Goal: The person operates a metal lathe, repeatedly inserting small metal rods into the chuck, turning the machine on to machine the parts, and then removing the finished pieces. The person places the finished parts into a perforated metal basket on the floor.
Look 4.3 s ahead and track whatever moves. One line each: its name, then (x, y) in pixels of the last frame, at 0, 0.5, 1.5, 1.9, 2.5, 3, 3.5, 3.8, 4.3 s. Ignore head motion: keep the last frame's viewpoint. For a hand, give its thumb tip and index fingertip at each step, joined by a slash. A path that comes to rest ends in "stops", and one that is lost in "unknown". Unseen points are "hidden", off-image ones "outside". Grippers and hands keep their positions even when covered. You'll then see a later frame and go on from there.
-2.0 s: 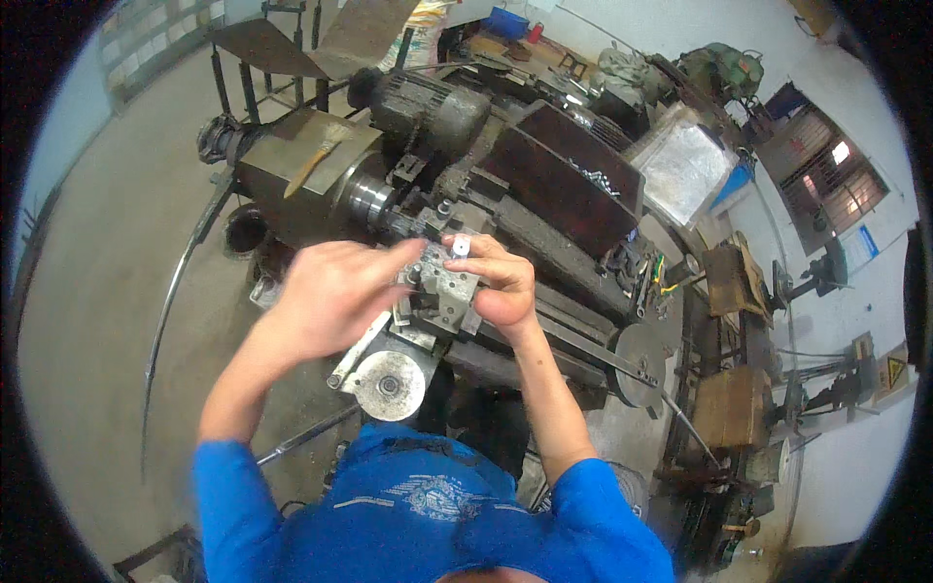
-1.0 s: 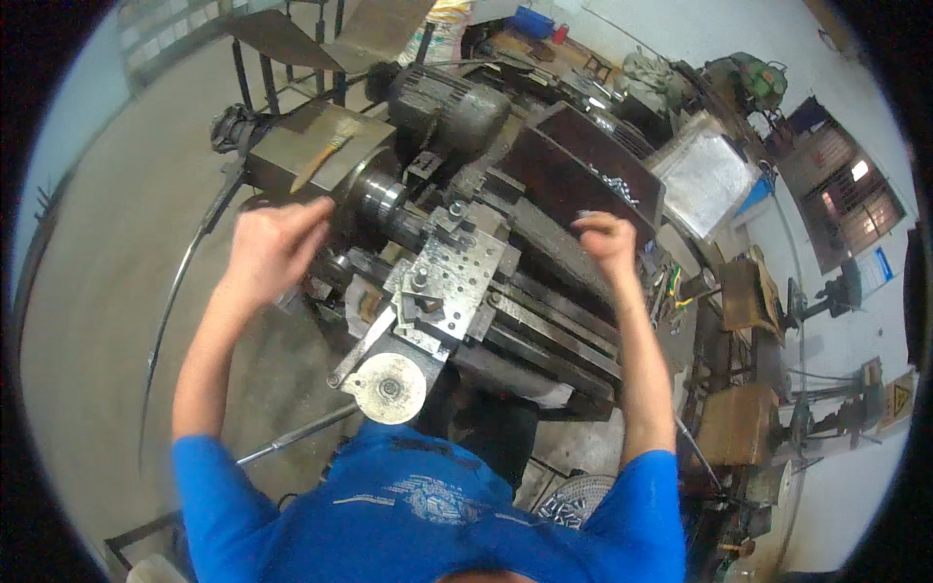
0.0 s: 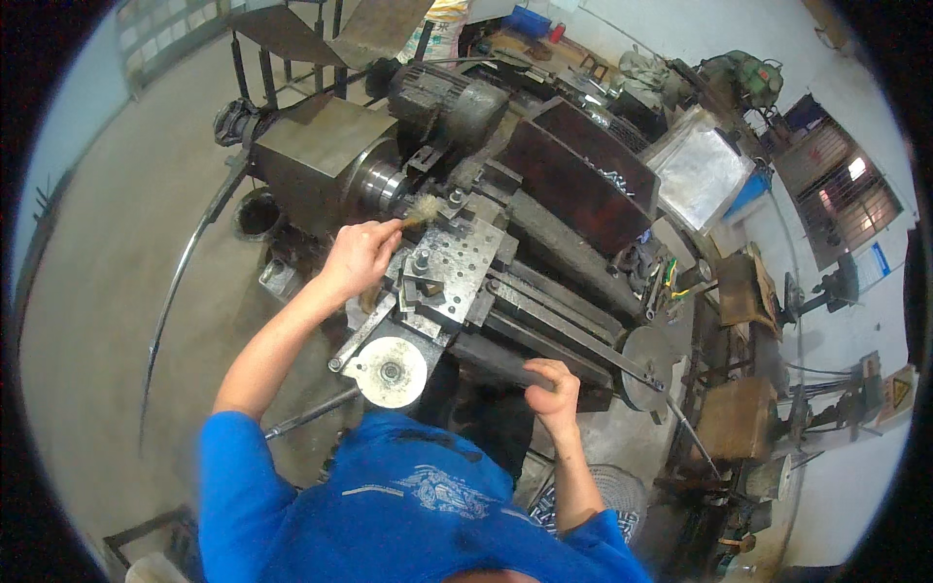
wooden-handled brush: (410, 219) (400, 203) hidden hidden hidden (338, 145) stops
small metal cylinder: hidden hidden hidden hidden (605, 435) (542, 357) (463, 299) (417, 194) (414, 202)
left hand: (394, 233)/(397, 221) (392, 210)/(394, 200) (250, 203)/(246, 184) (280, 206)/(280, 183) (361, 260)/(370, 238) (530, 352)/(522, 373) (447, 301)/(441, 315) (200, 254)/(206, 230) (174, 336)/(162, 323)
right hand: (530, 391)/(530, 366) (534, 396)/(533, 372) (617, 476)/(629, 459) (568, 501)/(573, 493) (599, 457)/(595, 444) (531, 403)/(525, 368) (482, 329)/(471, 313) (431, 219)/(430, 210) (427, 223)/(417, 208)

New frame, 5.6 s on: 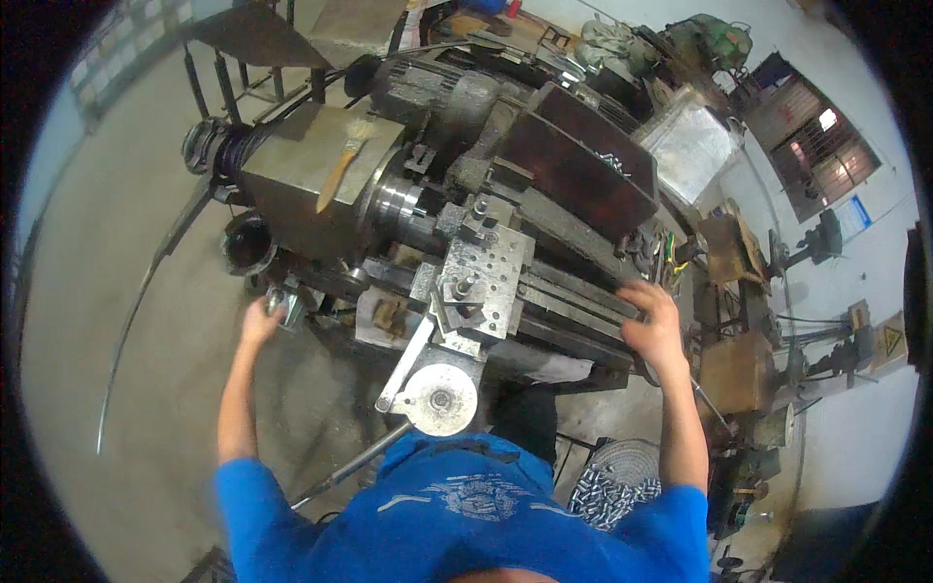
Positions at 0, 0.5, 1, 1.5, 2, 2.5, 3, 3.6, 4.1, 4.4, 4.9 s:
steel feed lever on dark disc: (709, 405) (703, 391) (695, 403) (666, 446) (654, 451) (648, 449) (648, 461) stops
steel lever with pale round dial: (350, 466) (350, 466) (350, 466) (350, 460) (354, 458) (358, 461) (368, 460) (373, 454) (377, 453) stops
perforated lathe tool carriage: (483, 277) (483, 277) (454, 270) (456, 268) (454, 267) (437, 266) (426, 270) (428, 274) stops
left hand: (271, 308)/(264, 300) (257, 328)/(256, 314) (352, 447)/(350, 426) (369, 450)/(374, 438) (365, 448)/(373, 438) (379, 449)/(378, 436) (383, 457)/(392, 449) stops
right hand: (628, 325)/(624, 294) (689, 400)/(696, 382) (693, 409)/(701, 400) (658, 455)/(669, 448) (642, 463)/(649, 463) (631, 506)/(639, 502) (628, 538)/(632, 544) (621, 544)/(628, 548) (621, 541)/(626, 549) (619, 543)/(625, 548) (613, 544)/(620, 549)

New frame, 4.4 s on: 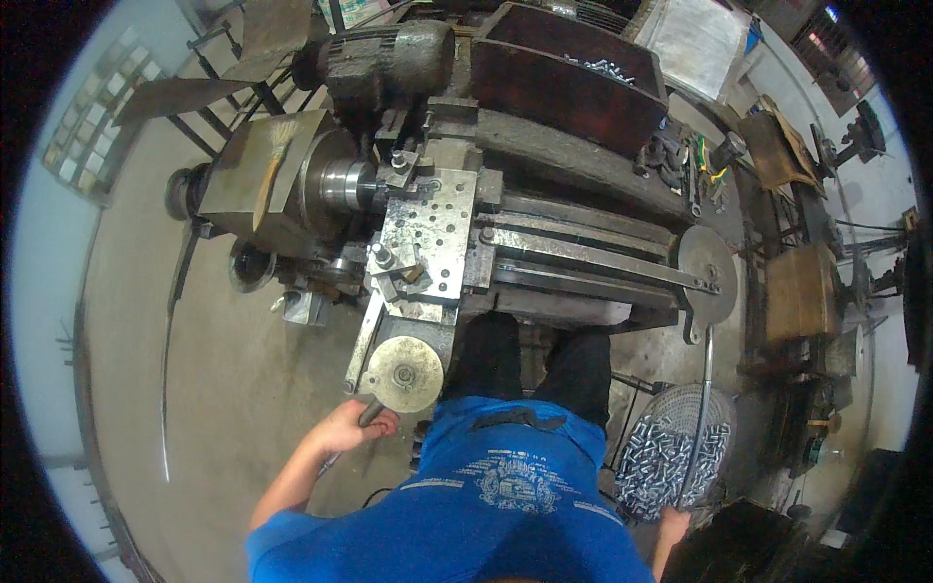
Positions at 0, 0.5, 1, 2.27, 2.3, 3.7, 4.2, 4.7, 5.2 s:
long steel collet lever: (171, 310) (171, 310) (171, 310) (171, 310) (171, 310) (171, 310) (171, 310) (171, 310) (174, 347)
steel feed lever on dark disc: (704, 412) (701, 413) (701, 413) (694, 419) (694, 419) (778, 312) (774, 321) stops
steel lever with pale round dial: (351, 433) (351, 432) (352, 431) (350, 434) (351, 434) (335, 445) stops
left hand: (385, 431)/(394, 422) (386, 430)/(394, 420) (388, 430)/(396, 421) (383, 432)/(394, 420) (382, 432)/(394, 421) (305, 361)/(304, 352) (297, 302)/(287, 302) (296, 308)/(290, 304) (170, 368)/(179, 382)
right hand: (668, 510)/(676, 514) (663, 511)/(671, 516) (660, 510)/(669, 517) (654, 514)/(659, 521) (653, 514)/(658, 521) (769, 314)/(783, 304) (702, 386)/(710, 369) (613, 230)/(599, 197) (368, 204)/(364, 197)

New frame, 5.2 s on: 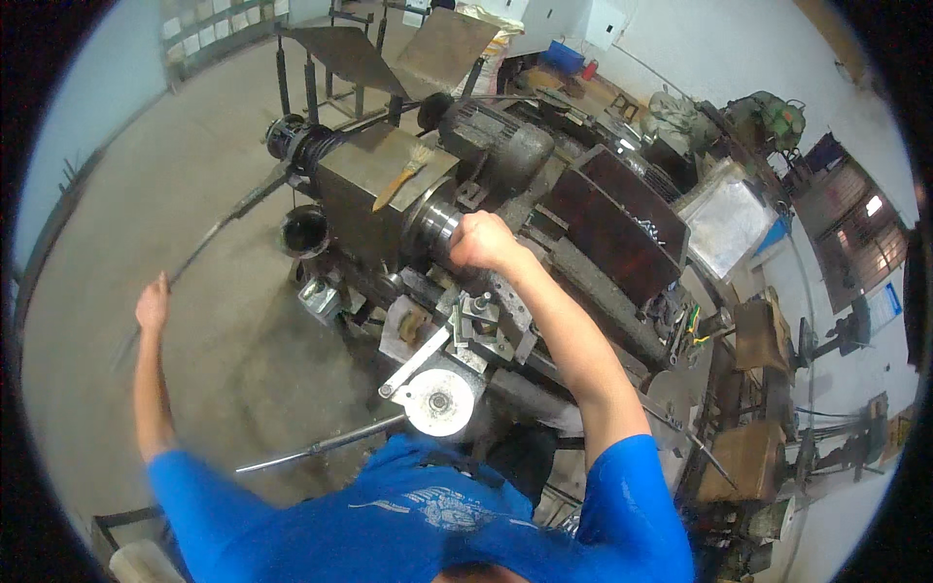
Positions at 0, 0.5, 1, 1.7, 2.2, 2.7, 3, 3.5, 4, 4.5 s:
wooden-handled brush: (401, 178) (401, 178) (401, 178) (401, 178) (462, 250) (459, 260) (453, 247) (464, 219) hidden hidden
small metal cylinder: (464, 232) (470, 226) (521, 290) hidden hidden hidden hidden hidden hidden hidden
long steel collet lever: (191, 258) (227, 287) (269, 286) stops
left hand: (168, 274)/(165, 292) (218, 335)/(205, 343) (486, 290)/(489, 241) (380, 194)/(370, 163) (432, 249)/(432, 242) (437, 263)/(438, 257) (437, 248)/(437, 244) (429, 219)/(432, 211) (361, 166)/(359, 151) (343, 172)/(339, 145)
right hand: (464, 253)/(459, 245) (474, 251)/(469, 235) (527, 341)/(511, 303) (654, 254)/(663, 223) (624, 357)/(627, 335) (619, 387)/(619, 369) (624, 393)/(623, 374) (638, 420)/(637, 402) (638, 524)/(643, 517) (581, 522)/(582, 523)

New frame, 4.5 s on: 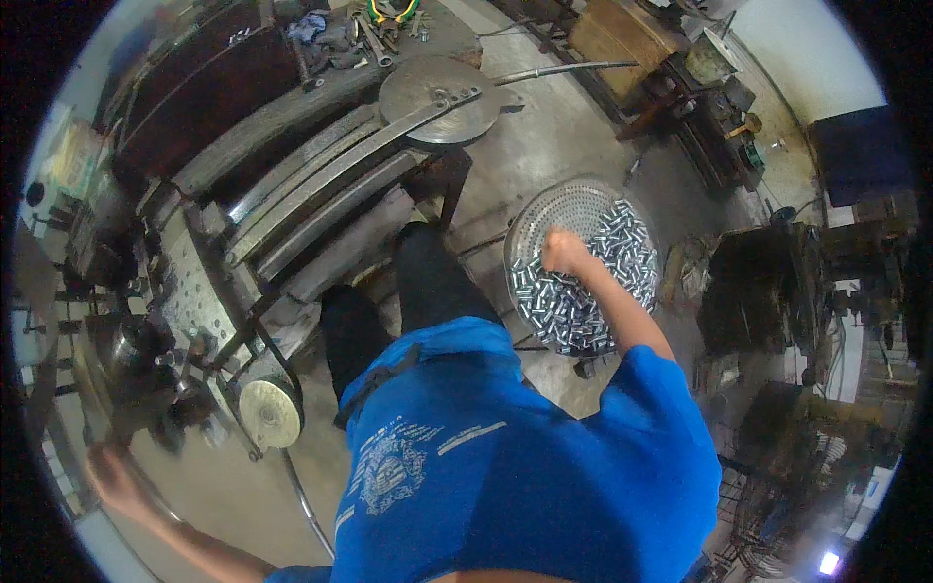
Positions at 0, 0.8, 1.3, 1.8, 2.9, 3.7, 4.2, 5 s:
small metal cylinder: hidden (310, 294) (221, 318) (148, 302) (152, 314) (145, 315) stops
long steel collet lever: (159, 561) (159, 561) (159, 561) (159, 561) (194, 531) (175, 529) stops
perforated lathe tool carriage: (194, 299) (194, 299) (194, 299) (194, 299) (194, 299) (194, 299) (194, 299) (232, 286)
left hand: (103, 446)/(90, 441) (307, 314)/(294, 314) (201, 332)/(219, 340) (143, 485)/(147, 483) (245, 552)/(243, 552) (204, 562)/(198, 559) (220, 435)/(212, 428) (295, 479)/(285, 463)
right hand: (548, 247)/(552, 244) (349, 339)/(312, 312) (257, 365)/(216, 354) (165, 310)/(154, 313) (162, 317)/(153, 319) (159, 318)/(144, 321) (380, 202)/(347, 180) (560, 85)/(556, 72)

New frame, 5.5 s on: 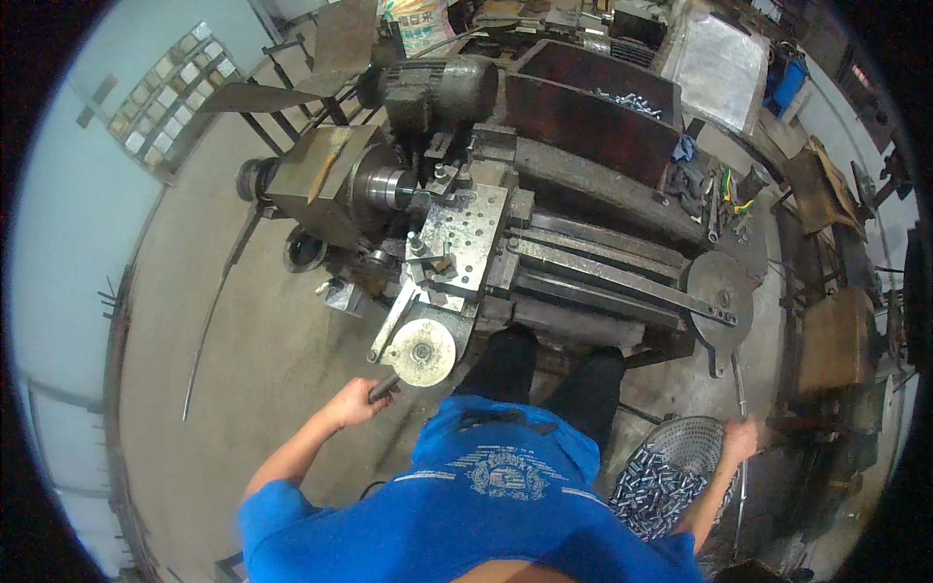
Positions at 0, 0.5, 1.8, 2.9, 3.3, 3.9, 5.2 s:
steel feed lever on dark disc: (744, 423) (720, 427) (723, 447) (719, 448) stops
right hand: (733, 421)/(748, 417) (709, 432)/(724, 425) (680, 546)/(683, 553) (675, 547)/(678, 557) (671, 547)/(674, 559) (660, 551)/(670, 558) (653, 554)/(657, 564)

